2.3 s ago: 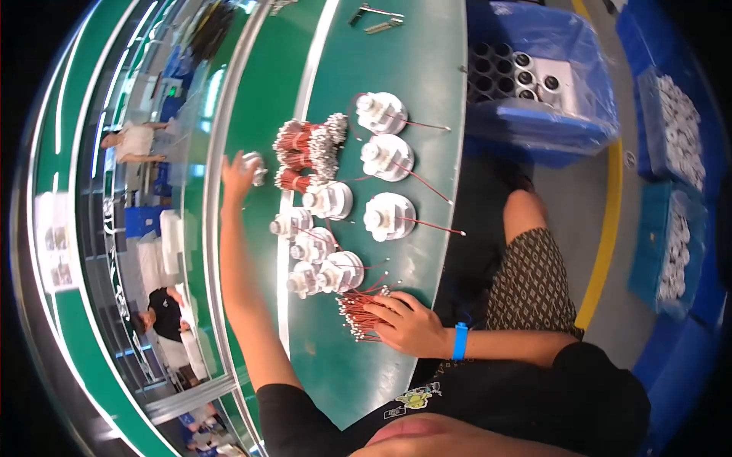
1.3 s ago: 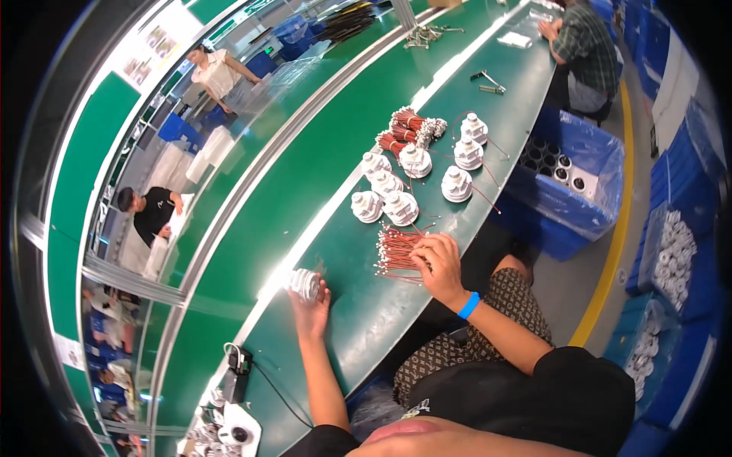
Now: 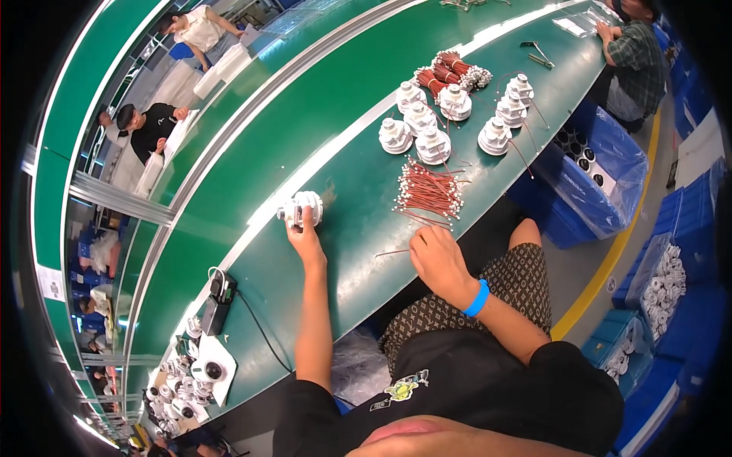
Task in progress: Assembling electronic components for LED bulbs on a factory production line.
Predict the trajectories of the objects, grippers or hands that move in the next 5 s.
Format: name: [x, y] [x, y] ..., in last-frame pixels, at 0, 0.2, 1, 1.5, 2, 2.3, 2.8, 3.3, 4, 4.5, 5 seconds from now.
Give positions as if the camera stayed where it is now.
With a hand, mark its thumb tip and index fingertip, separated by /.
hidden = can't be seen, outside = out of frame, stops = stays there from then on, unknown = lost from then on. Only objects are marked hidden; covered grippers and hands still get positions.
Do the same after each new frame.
white round plastic housing: [303, 209] [318, 210] [353, 218] [361, 218] [361, 219] [362, 219] [359, 222] [364, 221] [364, 219] [363, 228] [366, 228]
left hand: [306, 208]/[296, 202] [325, 208]/[307, 200] [363, 236]/[347, 209] [372, 233]/[344, 188] [377, 232]/[346, 194] [377, 231]/[347, 193] [372, 237]/[343, 197] [376, 237]/[348, 196] [377, 237]/[348, 192] [377, 250]/[359, 210] [379, 249]/[362, 213]
right hand: [413, 253]/[416, 248] [402, 262]/[403, 255] [377, 218]/[376, 221] [377, 224]/[377, 220] [387, 225]/[382, 219] [385, 223]/[380, 220] [384, 227]/[381, 225] [386, 227]/[384, 223] [384, 228]/[386, 224] [380, 230]/[380, 225] [381, 233]/[382, 228]

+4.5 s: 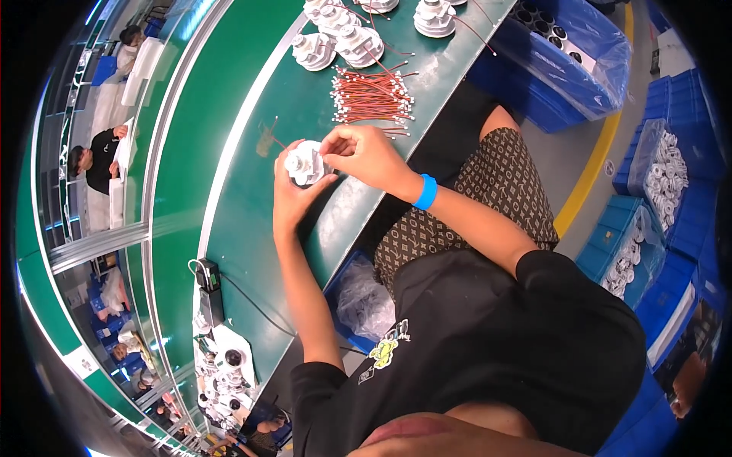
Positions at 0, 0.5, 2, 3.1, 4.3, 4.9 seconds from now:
white round plastic housing: [307, 162] [308, 161] [304, 154] [302, 87] stops
loose bunch of red wires: [372, 97] [372, 97] [372, 97] [357, 100] [361, 122] [359, 127]
left hand: [334, 178]/[302, 142] [335, 177]/[305, 145] [325, 164]/[293, 138] [283, 103]/[274, 96] [381, 131]/[350, 98] [325, 127]/[317, 118]
right hand: [325, 158]/[325, 152] [326, 161]/[326, 154] [327, 155]/[327, 147] [361, 126]/[367, 80] [376, 120]/[377, 86] [378, 132]/[380, 102]

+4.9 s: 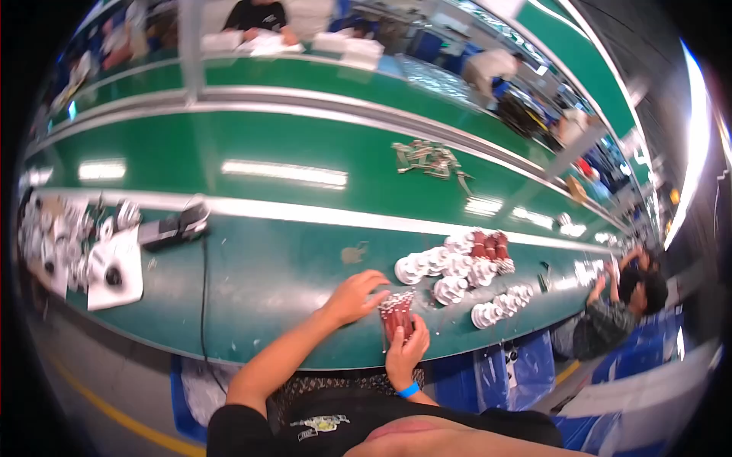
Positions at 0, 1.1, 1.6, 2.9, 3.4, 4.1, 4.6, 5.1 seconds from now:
bunch of wired circuit board strips: [430, 159] [430, 159] [430, 159] [430, 159] [343, 149] [381, 171] [402, 195] [415, 203]
left hand: [386, 295]/[387, 284] [336, 254]/[330, 255] [318, 237]/[318, 249] [306, 170]/[292, 155] [367, 132]/[337, 121] [393, 185]/[377, 140] [395, 208]/[394, 167] [416, 215]/[408, 182]
right hand: [399, 329]/[416, 317] [322, 367]/[320, 362] [320, 365]/[318, 360] [440, 325]/[440, 328] [436, 335]/[439, 337] [437, 329]/[440, 332] [438, 325]/[440, 330] [438, 322]/[439, 328]

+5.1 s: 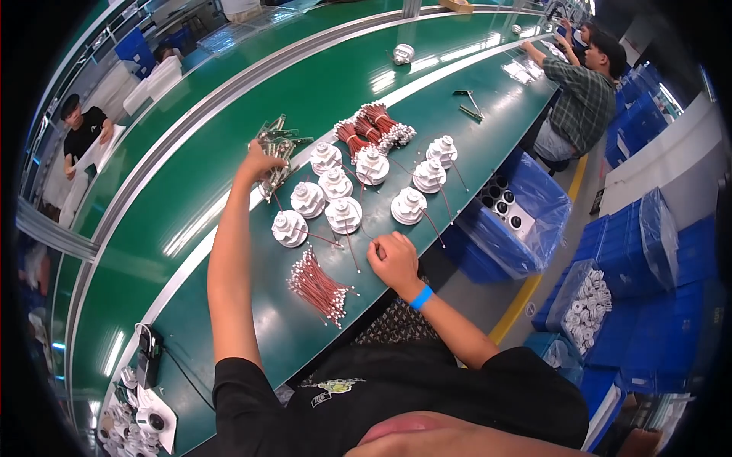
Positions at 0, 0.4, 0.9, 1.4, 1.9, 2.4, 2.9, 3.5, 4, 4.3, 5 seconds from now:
white round plastic housing: [289, 228] [289, 228] [289, 228] [289, 228] [289, 228] [289, 228] [289, 228] [289, 228] [276, 230] [269, 302] [261, 366]
single red wire with white connectors: [324, 239] [324, 239] [324, 239] [324, 239] [324, 239] [324, 239] [324, 239] [324, 239] [307, 273] [297, 294] [274, 346]
bunch of wired circuit board strips: [276, 153] [236, 171] [205, 325] [213, 323] stops
green circuit board pair with wires: hidden hidden [247, 235] [247, 235] [254, 236] [213, 255] [281, 339] [277, 320] [268, 326] [268, 326] [273, 313]
left hand: [285, 162]/[259, 142] [239, 175]/[223, 156] [215, 329]/[188, 307] [228, 269]/[212, 247] [253, 255]/[249, 248] [207, 265]/[201, 253] [255, 328]/[240, 306] [255, 312]/[246, 294] [243, 316]/[246, 294] [280, 342]/[233, 331] [272, 361]/[229, 348]
right hand: [372, 246]/[378, 251] [369, 246]/[375, 250] [373, 246]/[378, 249] [374, 244]/[378, 248] [378, 242]/[382, 246] [377, 241]/[380, 246] [371, 240]/[374, 242] [339, 250]/[336, 240] [272, 235]/[268, 211] [276, 318]/[258, 273] [291, 328]/[282, 317]

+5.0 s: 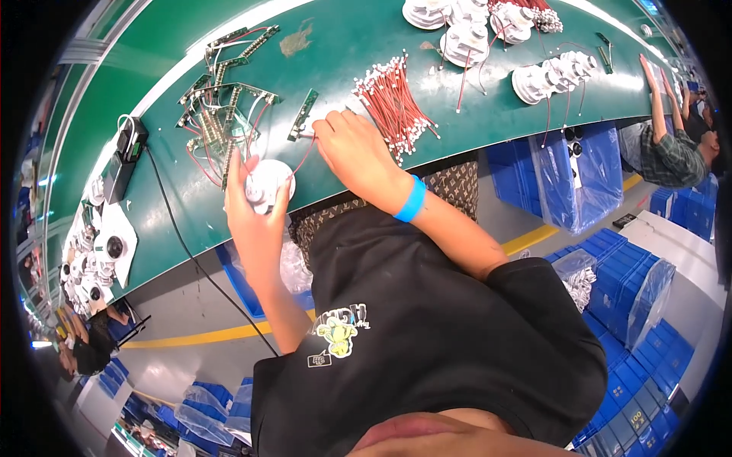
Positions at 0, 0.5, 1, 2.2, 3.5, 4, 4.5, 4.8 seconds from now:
white round plastic housing: [269, 185] [301, 158] [338, 139] stops
single red wire with white connectors: [304, 160] [335, 129] hidden hidden hidden hidden hidden hidden
green circuit board pair with wires: [309, 121] [333, 61] [330, 159] [284, 196] [312, 188] [309, 182] [288, 141] [289, 144]
left hand: [284, 182]/[233, 151] [333, 158]/[257, 136] [304, 168]/[294, 136] [246, 183]/[268, 160] [265, 163]/[269, 136] [266, 159]/[272, 133] [278, 149]/[275, 122] [283, 147]/[271, 118]
right hand: [324, 146]/[319, 128] [354, 91]/[349, 70] [344, 155]/[329, 142] [326, 68]/[331, 56] [298, 151]/[297, 140] [295, 148]/[296, 137] [302, 144]/[302, 129] [301, 144]/[301, 128]

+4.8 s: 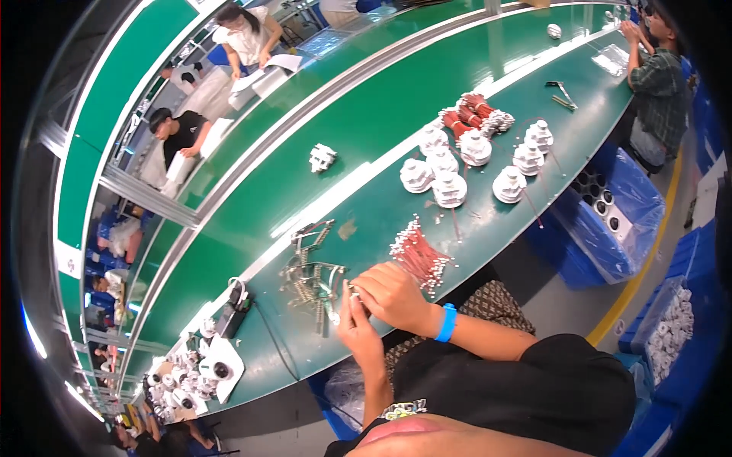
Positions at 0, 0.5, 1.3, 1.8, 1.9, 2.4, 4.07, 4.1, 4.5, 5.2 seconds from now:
green circuit board pair with wires: [356, 296] [349, 304] [357, 302] [352, 324] [356, 325] [364, 322] [383, 310] stops
left hand: [352, 298]/[343, 282] [343, 307]/[339, 292] [333, 309]/[332, 292] [323, 314]/[330, 304] [325, 316]/[333, 305] [335, 309]/[344, 299] [362, 299]/[358, 284] [361, 299]/[357, 284] [367, 300]/[358, 285] [360, 301]/[355, 284]
right hand: [361, 294]/[359, 284] [355, 300]/[350, 292] [367, 280]/[357, 265] [397, 272]/[395, 259] [400, 271]/[400, 262] [387, 258]/[384, 251] [380, 291]/[377, 283] stops

